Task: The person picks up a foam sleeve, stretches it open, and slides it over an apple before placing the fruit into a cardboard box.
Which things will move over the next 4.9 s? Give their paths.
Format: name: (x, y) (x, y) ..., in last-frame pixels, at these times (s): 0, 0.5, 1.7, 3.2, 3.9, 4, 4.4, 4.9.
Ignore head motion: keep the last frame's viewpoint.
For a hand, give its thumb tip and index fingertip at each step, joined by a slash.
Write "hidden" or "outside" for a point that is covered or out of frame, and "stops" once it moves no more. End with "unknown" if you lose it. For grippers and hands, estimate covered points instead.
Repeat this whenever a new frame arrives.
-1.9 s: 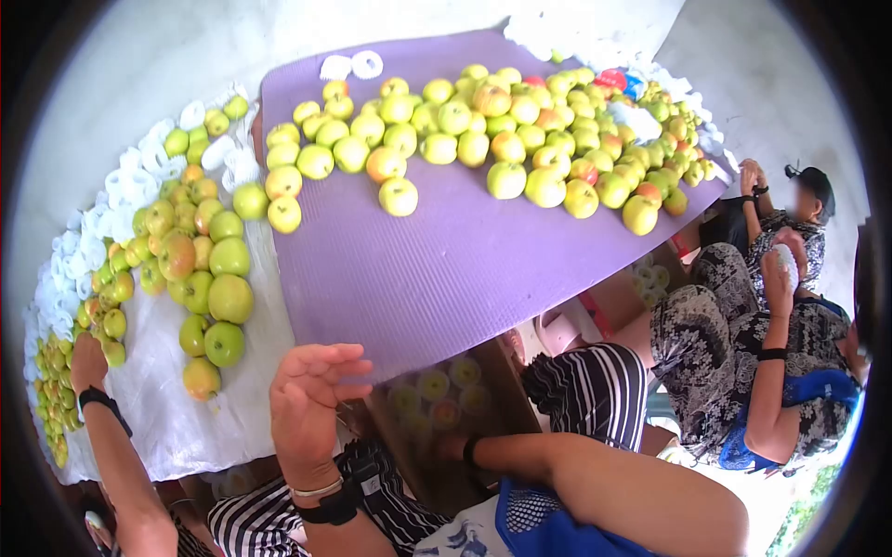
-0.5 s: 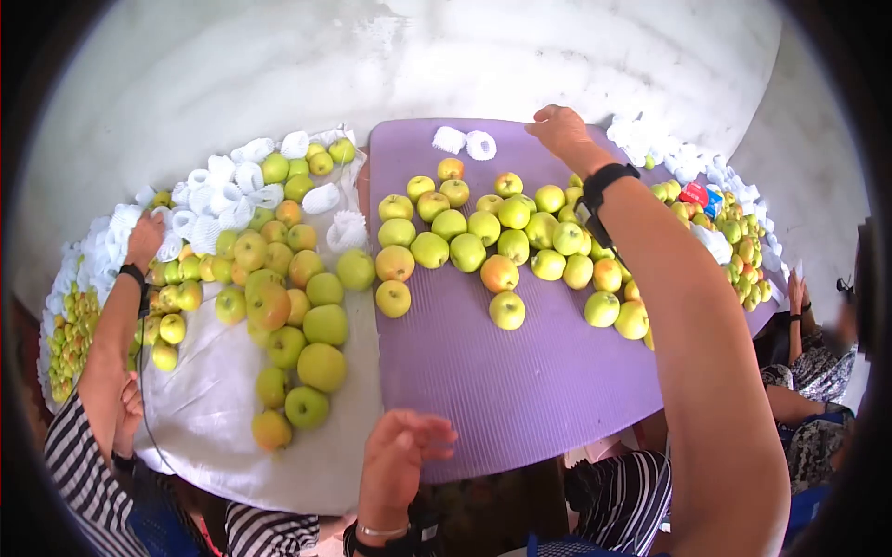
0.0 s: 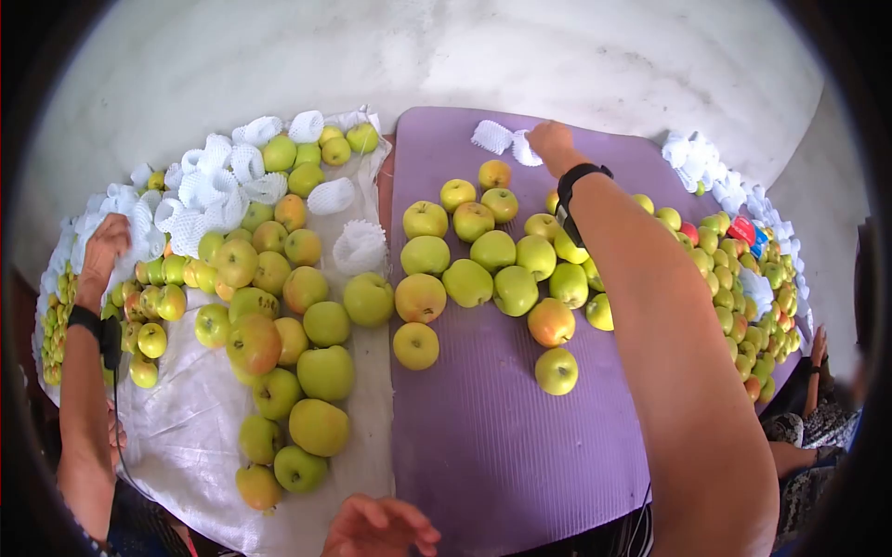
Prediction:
bunch of white foam sleeves: (527, 146) (521, 151) (254, 209) (213, 229) (298, 179) (350, 213) (448, 354) (432, 351)
left hand: (345, 548)/(386, 521) (324, 528)/(354, 505) outside/(225, 555) (240, 535)/(228, 510) (244, 527)/(233, 505) (234, 528)/(228, 506) outside (429, 490)/(422, 482)
right hand: (533, 135)/(539, 135) (520, 164)/(513, 135) (226, 209)/(224, 190) (194, 240)/(202, 216) (288, 175)/(298, 169) (349, 207)/(353, 203) (450, 375)/(446, 349) (524, 443)/(534, 419)

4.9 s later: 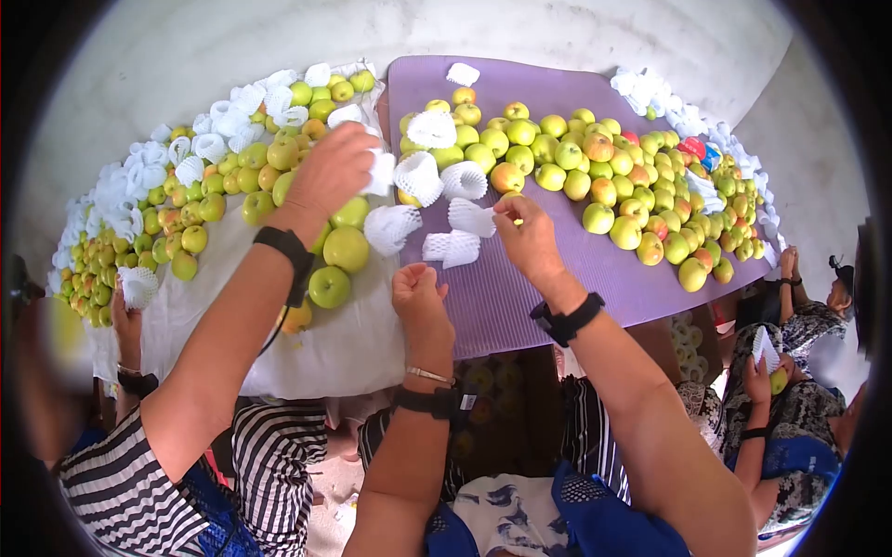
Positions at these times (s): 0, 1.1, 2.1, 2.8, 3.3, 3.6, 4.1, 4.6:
white foam net sleeve: (471, 217) (538, 276) (539, 292) (523, 286) (533, 314) (580, 316) (558, 355) (540, 295)
left hand: (427, 268)/(422, 265) (507, 283)/(519, 255) (501, 284)/(506, 271) (544, 277)/(530, 259) (533, 284)/(538, 300) (622, 351)/(595, 373) (548, 326)/(555, 370) (521, 277)/(534, 262)
right hand: (488, 222)/(493, 210) (569, 257)/(567, 251) (556, 302)/(570, 241) (523, 326)/(515, 304) (515, 330)/(517, 317) (528, 308)/(547, 314) (514, 351)/(533, 349) (530, 308)/(526, 300)

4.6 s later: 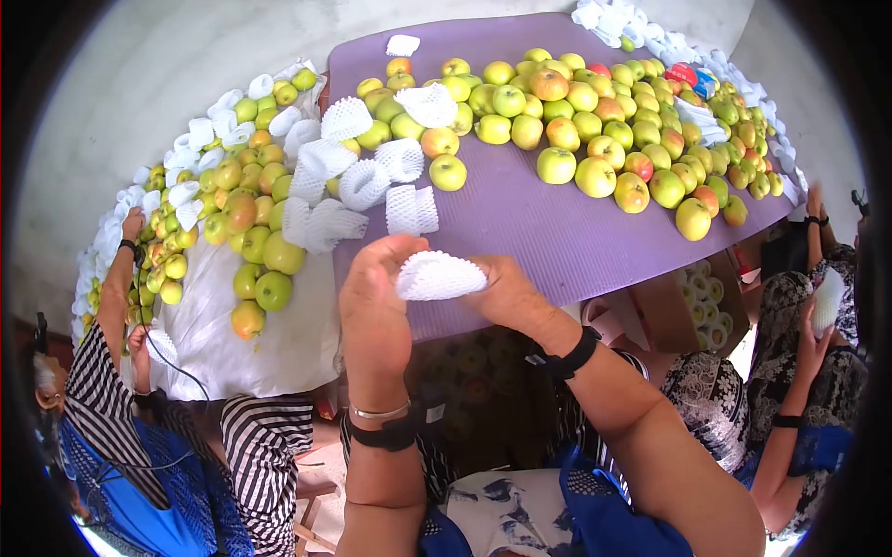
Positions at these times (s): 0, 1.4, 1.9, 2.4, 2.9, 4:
yellow-green apple with red blush: (595, 177) (582, 202) (566, 212) (424, 294) (453, 234) (459, 229)
white foam net sleeve: (439, 276) (413, 245) (359, 234) (380, 233) (420, 246) (435, 247)
left hand: (362, 266)/(405, 241) (374, 260)/(376, 247) (347, 255)/(343, 256) (384, 246)/(369, 255) (422, 255)/(411, 249) (426, 259)/(418, 250)
right hand: (449, 289)/(446, 279) (583, 194)/(595, 178) (558, 227)/(570, 204) (452, 335)/(408, 254) (487, 243)/(441, 218) (461, 243)/(455, 213)

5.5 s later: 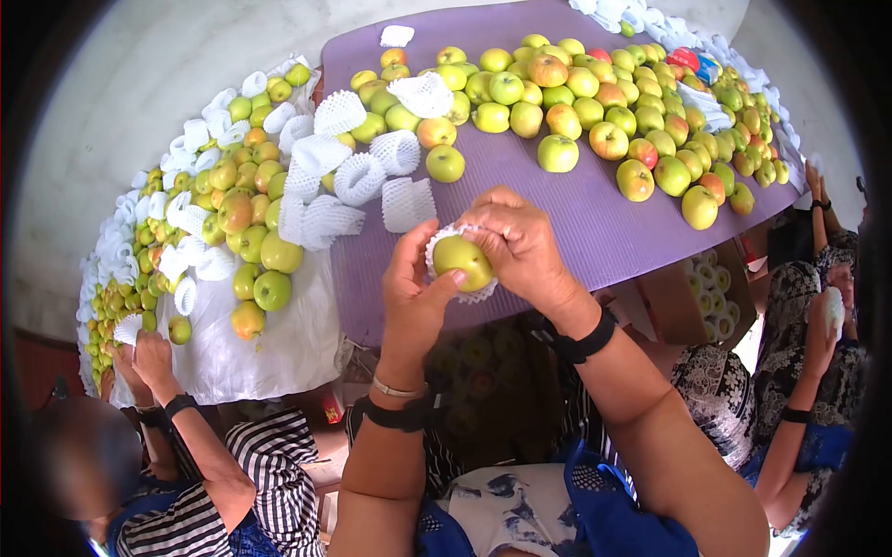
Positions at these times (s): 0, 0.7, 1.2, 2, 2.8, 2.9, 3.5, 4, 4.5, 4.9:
yellow-green apple with red blush: (461, 262) (426, 259) (424, 253) (437, 252) (446, 255) (448, 256) (415, 249) (408, 239) (409, 238) (458, 255)
white foam net sleeve: (459, 265) (430, 252) (435, 243) (450, 241) (449, 245) (451, 247) (411, 248) (404, 247) (408, 252) (447, 264)
left hand: (464, 273)/(437, 224) (417, 252)/(407, 226) (387, 254)/(420, 226) (394, 245)/(415, 224) (434, 259)/(422, 226) (441, 262)/(425, 226) (395, 257)/(391, 231) (365, 259)/(389, 222) (366, 262)/(390, 214) (412, 264)/(429, 223)
right hand: (469, 231)/(467, 227) (462, 242)/(451, 219) (480, 205)/(485, 190) (475, 220)/(478, 217) (454, 222)/(452, 218) (456, 222)/(454, 213) (418, 275)/(406, 254) (418, 289)/(404, 272) (447, 233)/(457, 219) (461, 213)/(458, 210)

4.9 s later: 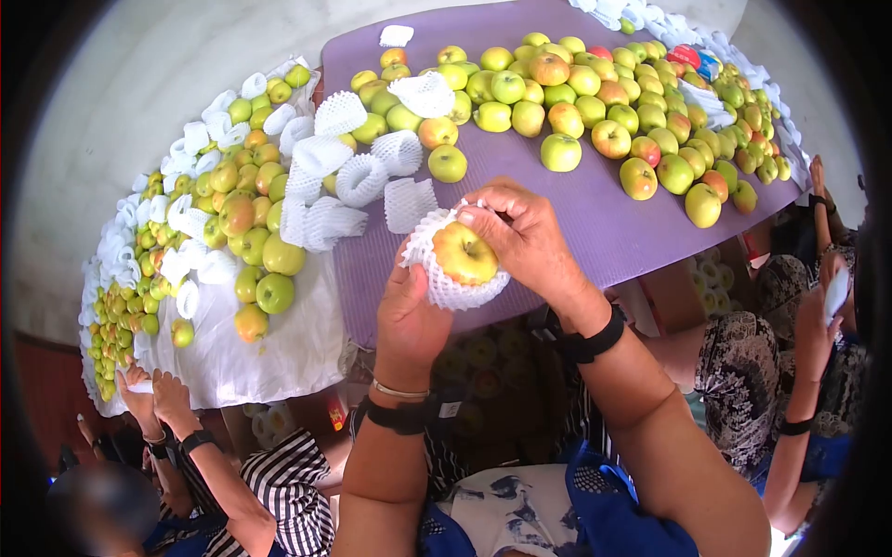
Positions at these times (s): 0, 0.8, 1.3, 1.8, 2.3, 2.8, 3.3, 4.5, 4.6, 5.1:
yellow-green apple with red blush: (464, 256) (475, 289) (421, 231) (405, 230) (430, 228) (432, 234) (426, 235) (499, 416) (489, 404) (501, 411)
white foam net sleeve: (453, 265) (466, 282) (425, 247) (409, 245) (432, 243) (439, 242) (426, 252) (491, 421) (484, 408) (499, 413)
left hand: (417, 265)/(434, 223) (405, 289)/(433, 232) (375, 248)/(407, 211) (364, 250)/(391, 212) (387, 260)/(406, 209) (396, 264)/(405, 211) (373, 250)/(408, 215) (332, 280)/(393, 255) (322, 291)/(379, 259) (275, 345)/(327, 287)
right hand: (466, 213)/(463, 210) (472, 200)/(465, 217) (469, 212)/(465, 198) (463, 225)/(468, 225) (472, 211)/(476, 212) (490, 200)/(482, 198) (474, 245)/(469, 174) (490, 434)/(482, 380) (475, 415)/(478, 381) (486, 406)/(497, 401)

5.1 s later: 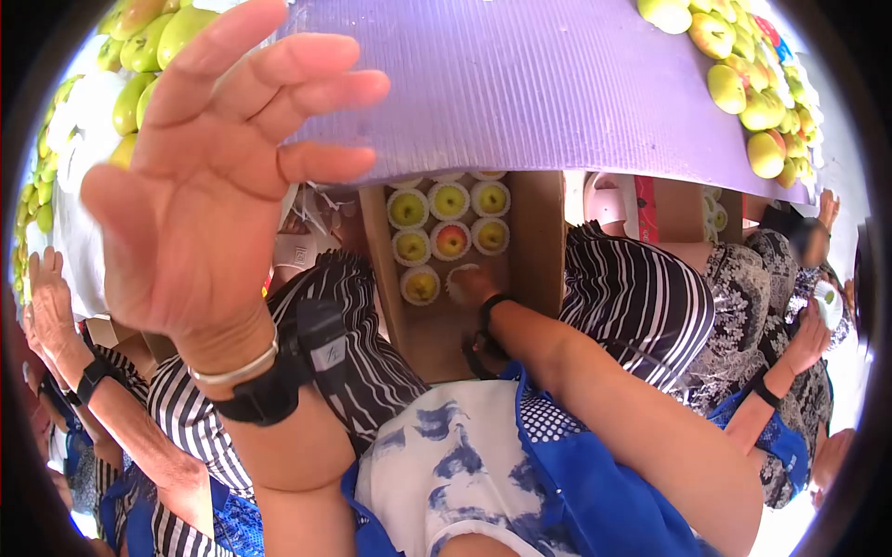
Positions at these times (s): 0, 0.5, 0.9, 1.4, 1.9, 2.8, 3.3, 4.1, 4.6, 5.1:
white foam net sleeve: outside outside outside outside outside (470, 19) (493, 36) (528, 38) (517, 65) (484, 44)
left hand: (67, 198)/(260, 24) (115, 184)/(273, 44) (137, 158)/(265, 44) (140, 119)/(357, 14) (248, 19)/(311, 16) outside (562, 21)/outside (540, 38)/(525, 12) outside outside
right hand: (450, 271)/(460, 266) (450, 270)/(478, 259) (456, 267)/(468, 272) (444, 264)/(448, 256) (437, 285)/(435, 279) (521, 9)/outside (575, 50)/(549, 20) (643, 48)/(669, 42) (661, 76)/(679, 49) (610, 139)/(554, 13)

